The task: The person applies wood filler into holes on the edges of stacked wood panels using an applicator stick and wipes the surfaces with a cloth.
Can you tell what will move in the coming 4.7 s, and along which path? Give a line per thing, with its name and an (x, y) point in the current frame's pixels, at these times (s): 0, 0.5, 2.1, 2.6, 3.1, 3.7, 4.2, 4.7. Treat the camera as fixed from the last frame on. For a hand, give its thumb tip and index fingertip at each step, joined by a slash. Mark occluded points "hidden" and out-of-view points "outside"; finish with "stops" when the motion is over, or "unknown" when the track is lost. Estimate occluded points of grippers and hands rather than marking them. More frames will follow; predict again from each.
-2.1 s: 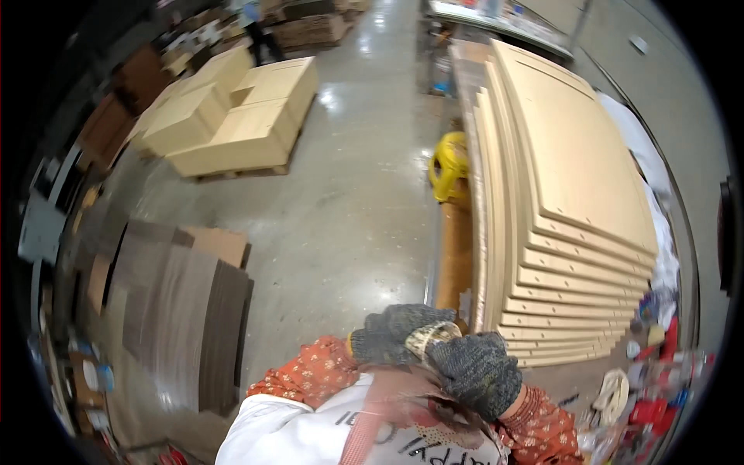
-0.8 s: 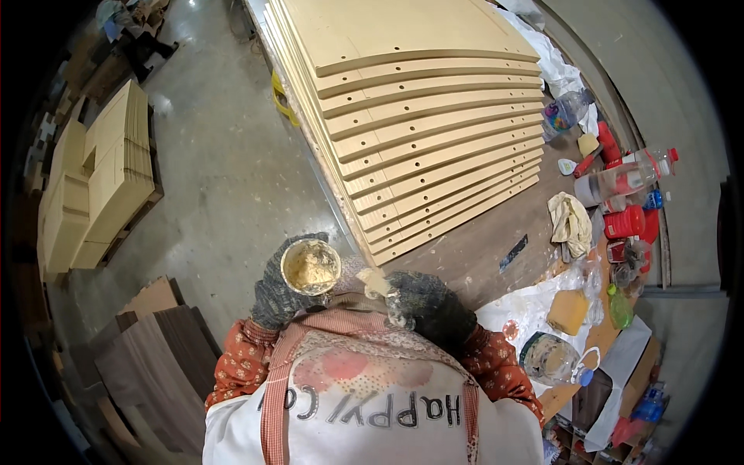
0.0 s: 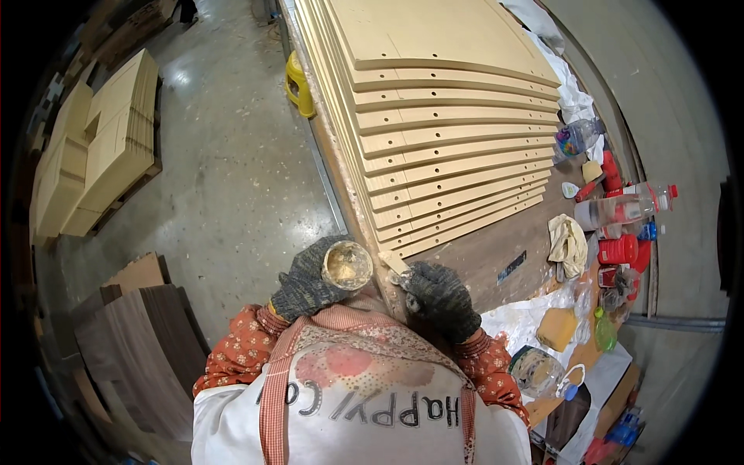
clear plastic cup of wood filler: (348, 266) (336, 259) (338, 240) (347, 232) (344, 229) (342, 218) (345, 216) (345, 209)
flat applicator stick: (396, 264) (385, 243) (387, 216) (391, 216) (404, 198) (396, 187) (391, 184) (402, 173)
left hand: (357, 287)/(348, 242) (353, 285)/(338, 235) (354, 260)/(335, 216) (362, 244)/(343, 202) (358, 242)/(340, 198) (360, 233)/(337, 189) (363, 234)/(338, 189) (361, 225)/(335, 181)
right hand: (408, 298)/(404, 277) (396, 275)/(395, 253) (404, 247)/(394, 227) (408, 244)/(404, 228) (412, 220)/(420, 210) (409, 205)/(415, 192) (403, 206)/(406, 192) (411, 203)/(413, 185)

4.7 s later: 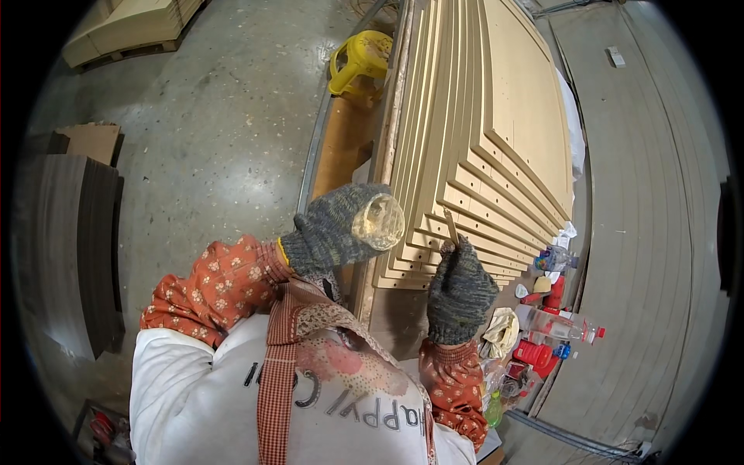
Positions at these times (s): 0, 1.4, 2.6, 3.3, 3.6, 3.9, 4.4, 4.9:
clear plastic cup of wood filler: (379, 222) (369, 220) (369, 143) (534, 92) (531, 92) (533, 92) (527, 87) (528, 86)
flat applicator stick: (451, 227) (446, 217) (490, 211) (485, 198) (483, 195) (490, 197) (480, 198) (477, 195)
left hand: (386, 244)/(385, 192) (374, 238)/(377, 192) (379, 180)/(382, 119) (534, 118)/(539, 74) (521, 122)/(530, 80) (523, 123)/(525, 79) (518, 121)/(518, 78) (518, 119)/(515, 81)
right hand: (444, 253)/(453, 241) (447, 238)/(456, 229) (488, 237)/(489, 222) (485, 220)/(497, 203) (482, 218)/(497, 201) (491, 223)/(505, 206) (473, 222)/(492, 204) (471, 222)/(489, 206)

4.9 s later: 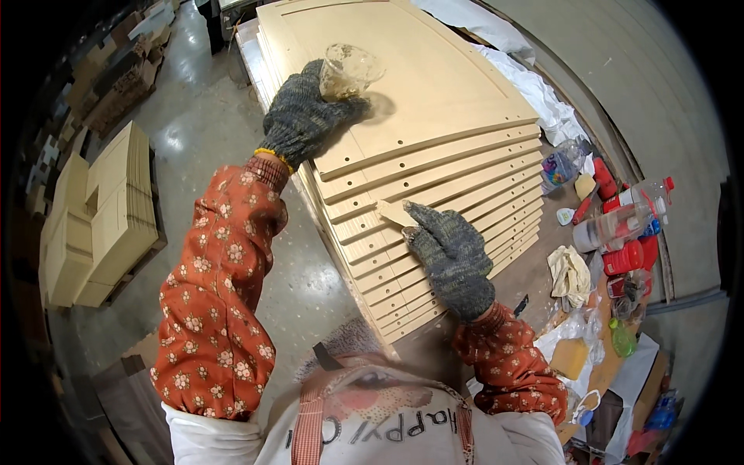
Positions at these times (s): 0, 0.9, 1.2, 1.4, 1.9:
right hand: (412, 240)/(414, 212) (418, 236)/(419, 210) (418, 241)/(424, 211) (410, 241)/(413, 215) (402, 243)/(398, 219)

